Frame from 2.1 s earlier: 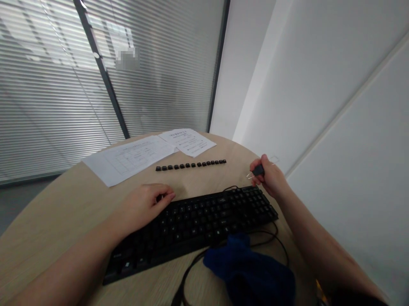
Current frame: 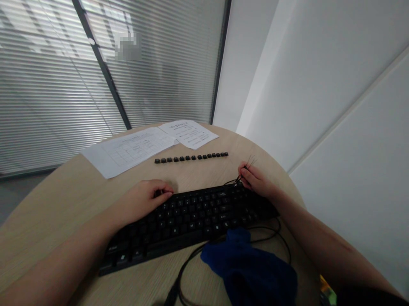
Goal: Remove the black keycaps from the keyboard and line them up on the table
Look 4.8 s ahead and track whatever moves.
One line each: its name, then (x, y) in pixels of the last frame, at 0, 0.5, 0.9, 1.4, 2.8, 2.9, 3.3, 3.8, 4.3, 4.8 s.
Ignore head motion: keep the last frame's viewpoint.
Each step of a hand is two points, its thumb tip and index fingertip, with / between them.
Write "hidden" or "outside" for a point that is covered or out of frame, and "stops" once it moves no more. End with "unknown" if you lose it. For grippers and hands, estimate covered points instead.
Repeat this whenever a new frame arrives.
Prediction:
keycap puller with black handle: (243, 171) (243, 173) (243, 173) (247, 172) hidden hidden (224, 210) (246, 167) hidden hidden
black keycap: hidden hidden hidden (235, 180) hidden hidden (211, 210) (233, 167) (230, 153) (231, 153)
left hand: (171, 194)/(172, 198) (172, 193)/(172, 197) (172, 193)/(172, 197) (172, 193)/(172, 197) (199, 208)/(198, 209) (202, 211)/(201, 215) (208, 218)/(207, 223) (178, 191)/(178, 195) (170, 184)/(167, 192) (171, 184)/(168, 192)
right hand: (240, 169)/(241, 177) (237, 175)/(238, 181) (237, 176)/(239, 181) (248, 165)/(248, 171) (229, 198)/(219, 199) (222, 202)/(213, 199) (212, 215)/(210, 208) (234, 170)/(233, 167) (232, 155)/(231, 154) (233, 155)/(232, 154)

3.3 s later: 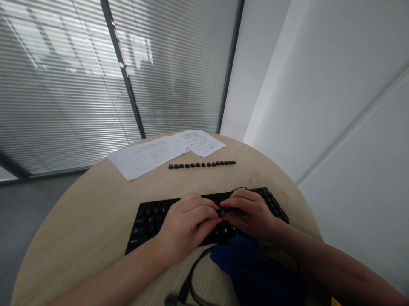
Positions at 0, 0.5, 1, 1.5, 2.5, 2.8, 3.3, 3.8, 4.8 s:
keycap puller with black handle: (234, 212) (254, 174) hidden hidden (257, 173) (259, 178) (258, 181) (255, 182) (232, 213)
black keycap: (221, 212) (240, 174) (237, 161) stops
left hand: (220, 216)/(219, 221) (193, 192)/(192, 196) (185, 186)/(182, 193) (186, 186)/(182, 193) (186, 192)/(184, 197) (188, 197)/(186, 199) (188, 196)/(186, 202) (187, 196)/(186, 202) (212, 206)/(209, 209)
right hand: (223, 216)/(221, 209) (242, 177)/(241, 174) (240, 163)/(239, 162) (241, 163)/(239, 162) (260, 170)/(254, 172) (258, 168)/(256, 178) (255, 171)/(255, 182) (250, 181)/(254, 188) (240, 236)/(233, 226)

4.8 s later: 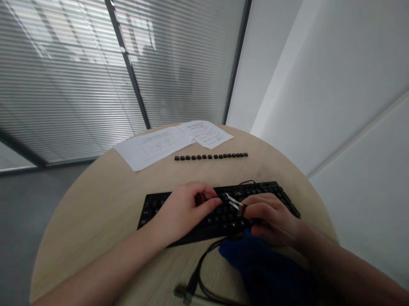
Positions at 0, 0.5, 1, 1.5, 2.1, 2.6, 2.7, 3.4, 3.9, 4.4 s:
keycap puller with black handle: (243, 209) (233, 217) (257, 202) (246, 228) (267, 153) (258, 152) (258, 152) (276, 140) (253, 142) (159, 187)
black keycap: (225, 197) (216, 200) (211, 193) (226, 211) (257, 154) (250, 153) (250, 155) stops
left hand: (221, 200)/(217, 203) (219, 206)/(213, 208) (215, 199)/(210, 203) (229, 216)/(223, 218) (201, 198)/(203, 193) (202, 208)/(208, 194) (201, 208)/(209, 194) (210, 207)/(214, 193) (170, 180)/(170, 176) (162, 200)/(159, 202)
right hand: (252, 234)/(244, 223) (233, 241)/(233, 232) (248, 198)/(245, 202) (233, 215)/(229, 210) (257, 156)/(256, 154) (251, 156)/(249, 155) (251, 156)/(249, 155) (278, 124)/(266, 138) (247, 142)/(243, 141) (148, 195)/(154, 195)

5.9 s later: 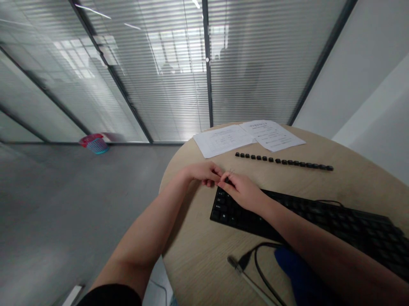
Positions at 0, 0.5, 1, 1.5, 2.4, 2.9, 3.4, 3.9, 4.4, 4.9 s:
keycap puller with black handle: (226, 179) (228, 178) (240, 168) (241, 166) (242, 166) (242, 166) (242, 165) (237, 171) (235, 172) (232, 178)
black keycap: hidden hidden (229, 174) (229, 170) (225, 157) stops
left hand: (220, 184)/(219, 185) (223, 185)/(220, 185) (224, 177)/(226, 174) (225, 174)/(226, 172) (222, 158)/(224, 157) (221, 160)/(225, 155) (223, 160)/(227, 156) (223, 158)/(225, 151) (223, 180)/(224, 182) (221, 184)/(223, 184)
right hand: (219, 183)/(220, 187) (222, 178)/(223, 183) (233, 165)/(232, 170) (235, 163)/(233, 168) (240, 159)/(237, 166) (240, 159)/(237, 167) (240, 159)/(237, 166) (230, 170)/(230, 177) (228, 174)/(229, 180) (224, 180)/(225, 186)

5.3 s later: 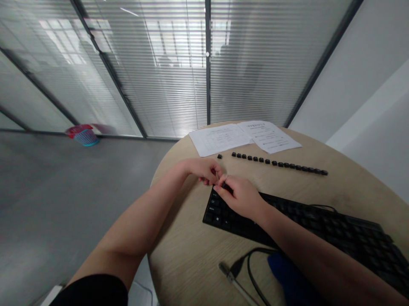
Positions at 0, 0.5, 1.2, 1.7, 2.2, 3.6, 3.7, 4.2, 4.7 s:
keycap puller with black handle: (224, 183) (237, 171) (241, 165) (244, 165) (243, 166) (281, 132) (304, 115) outside outside
blue cloth: (294, 281) (294, 281) (294, 281) (294, 281) (294, 281) (294, 281) (294, 281) outside outside
black keycap: hidden (223, 180) (226, 172) (224, 154) (224, 157) (227, 156) stops
left hand: (215, 186)/(217, 185) (218, 185)/(220, 183) (223, 173)/(225, 172) (222, 156)/(226, 153) (222, 159)/(227, 154) (223, 142)/(225, 143) (229, 141)/(231, 143) outside outside
right hand: (216, 186)/(218, 191) (234, 165)/(233, 173) (237, 159)/(234, 166) (244, 155)/(238, 165) (243, 156)/(238, 166) (299, 108)/(276, 129) (332, 82)/(298, 113) unknown

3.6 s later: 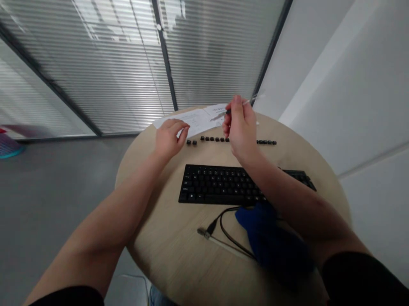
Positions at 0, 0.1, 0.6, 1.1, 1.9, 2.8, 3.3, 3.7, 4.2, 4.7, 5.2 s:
keycap puller with black handle: (230, 111) (244, 95) (372, 133) (362, 154) (324, 156) (250, 154) (208, 157) (205, 162) (203, 164) (206, 160) (204, 165)
blue cloth: (272, 240) (272, 240) (292, 252) (276, 240) (239, 253) (230, 237) stops
left hand: (187, 128)/(190, 129) (191, 126)/(194, 128) (273, 286)/(301, 255) (271, 255)/(272, 248) (244, 291)/(264, 262) (198, 137)/(200, 140) (198, 163)/(194, 168) (198, 168)/(198, 171) stops
right hand: (239, 89)/(227, 110) (257, 65)/(240, 93) outside/(366, 129) (396, 141)/(354, 152) (346, 145)/(319, 154) (244, 147)/(243, 154) (200, 159)/(201, 164) (198, 166)/(199, 170) (195, 170)/(197, 172) (199, 163)/(200, 168) (196, 170)/(198, 173)

